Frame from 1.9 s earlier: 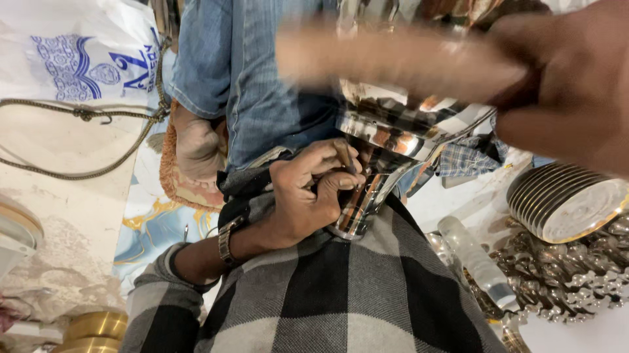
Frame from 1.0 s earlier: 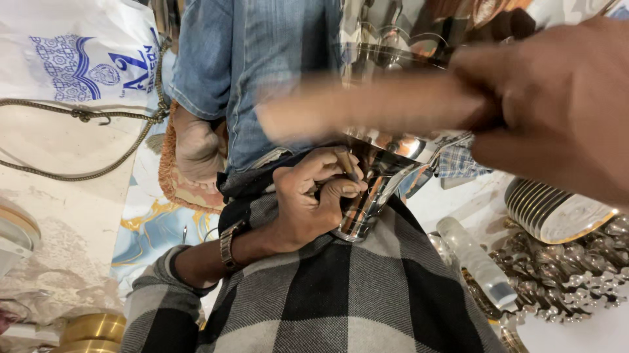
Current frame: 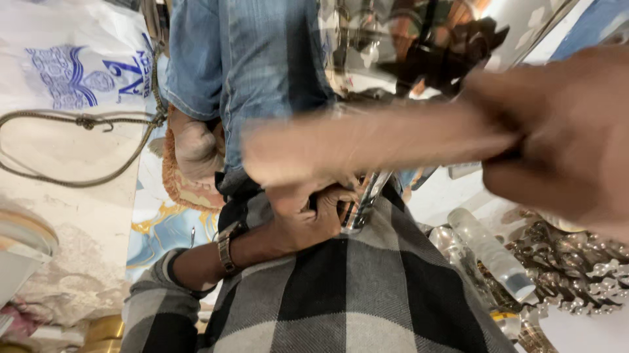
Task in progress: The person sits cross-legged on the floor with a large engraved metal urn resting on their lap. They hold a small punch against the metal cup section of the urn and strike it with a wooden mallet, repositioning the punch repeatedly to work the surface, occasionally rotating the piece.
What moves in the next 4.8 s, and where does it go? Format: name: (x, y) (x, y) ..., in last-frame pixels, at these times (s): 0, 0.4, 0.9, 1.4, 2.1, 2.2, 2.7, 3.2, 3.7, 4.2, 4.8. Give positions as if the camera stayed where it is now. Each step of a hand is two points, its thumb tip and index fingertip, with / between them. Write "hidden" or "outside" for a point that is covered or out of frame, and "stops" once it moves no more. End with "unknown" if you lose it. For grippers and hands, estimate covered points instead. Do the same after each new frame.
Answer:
wooden mallet: (383, 139) (394, 157) (408, 181) (437, 186) (520, 79) (472, 88) (487, 105) (584, 48) (447, 99) (437, 128) (444, 112)
left hand: (337, 181)/(343, 173) (335, 194)/(342, 183) (342, 211)/(343, 188) (350, 227)/(349, 194) (357, 149)/(380, 125) (361, 148)/(384, 124) (383, 156)/(394, 132) (380, 158)/(394, 135) (368, 170)/(395, 138) (362, 174)/(385, 154) (356, 177)/(377, 165)
right hand: (494, 172)/(484, 144) (498, 172)/(499, 149) (508, 204)/(501, 170) (523, 218)/(518, 187) (443, 178)/(450, 153) (456, 181)/(460, 153) (535, 159)/(542, 152) (521, 160)/(518, 138) (523, 172)/(517, 156) (519, 178)/(519, 166) (506, 198)/(503, 190)

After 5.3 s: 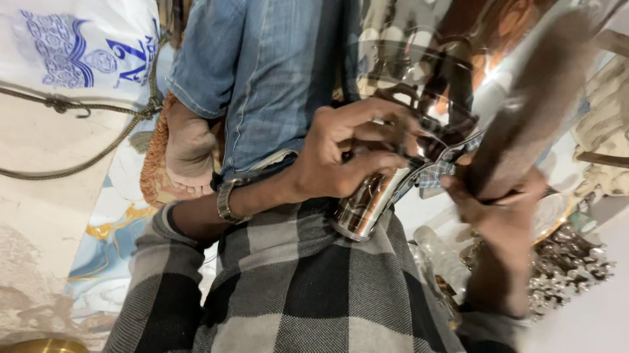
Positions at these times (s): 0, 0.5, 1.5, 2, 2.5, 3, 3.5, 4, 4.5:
wooden mallet: (531, 113) (478, 167) (519, 192) (556, 241) (541, 248) (512, 237) (525, 279) (513, 187) (400, 161)
small metal punch: (405, 149) (423, 179) (454, 188) (453, 193) (432, 196) (416, 201) (390, 204) (408, 182) (379, 183)
left hand: (395, 154)/(411, 123) (377, 167)/(436, 169) (420, 155)/(428, 163) (429, 166)/(436, 171) (411, 170)/(419, 180) (404, 164)/(416, 189) (384, 197)/(394, 209) (402, 176)/(418, 147) (361, 177)/(387, 164)
right hand: (453, 183)/(458, 175) (402, 196)/(422, 192) (455, 211)/(468, 210) (469, 217)/(472, 232) (489, 226)/(492, 257) (523, 254)/(536, 254) (531, 268)/(552, 262) (423, 209)/(446, 194) (354, 195)/(370, 175)

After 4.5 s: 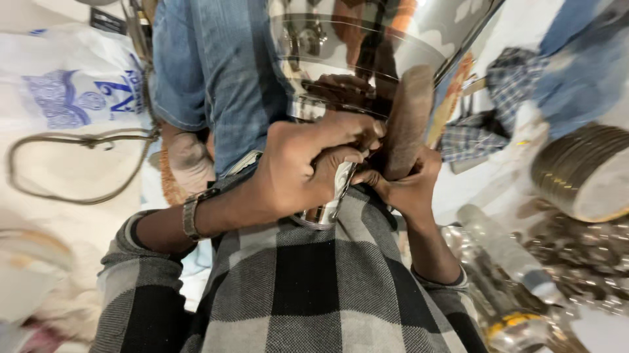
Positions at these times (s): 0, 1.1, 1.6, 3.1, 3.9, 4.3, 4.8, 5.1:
wooden mallet: (408, 126) (456, 176) (436, 235) (403, 139) (380, 128) (390, 61) (438, 159) (460, 217)
small metal punch: (366, 152) (384, 167) (378, 197) hidden hidden (335, 154) (376, 160) (380, 183)
left hand: (345, 149)/(368, 127) (342, 155)/(371, 148) (357, 173)/(377, 176) (319, 177)/(348, 139) (314, 174)/(336, 141) (317, 169)/(330, 140) (328, 181)/(370, 148) (353, 165)/(372, 166)
right hand: (359, 173)/(376, 148) (407, 194)/(418, 186) (390, 211)/(398, 209) (443, 168)/(454, 152) (451, 139)/(457, 128) (444, 134)/(452, 129) (436, 168)/(447, 161) (400, 206)/(406, 198)

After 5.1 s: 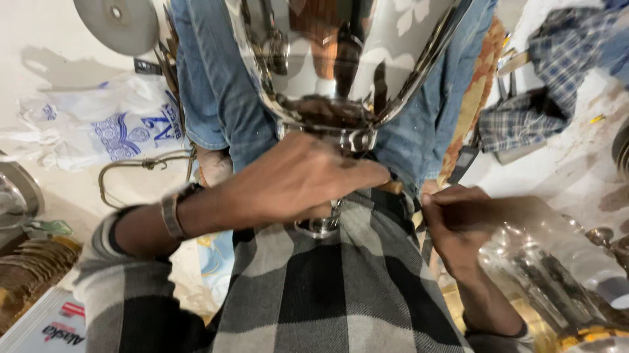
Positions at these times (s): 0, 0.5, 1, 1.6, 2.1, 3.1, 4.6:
wooden mallet: (496, 214) (419, 166) (434, 193) (449, 161) (418, 126) (404, 72) (498, 263)
small metal punch: (385, 185) (384, 176) (380, 177) (373, 171) (360, 168) (333, 162) (377, 210)
left hand: (355, 169)/(377, 168) (346, 168)/(380, 157) (338, 168)/(380, 161) (337, 167)/(366, 155) (319, 176)/(330, 137) (327, 168)/(330, 148) (355, 189)/(394, 206)
right hand: (426, 205)/(431, 196) (410, 193)/(420, 183) (441, 198)/(445, 193) (462, 172)/(471, 175) (492, 144)/(496, 132) (495, 135)/(493, 107) (457, 211)/(468, 214)

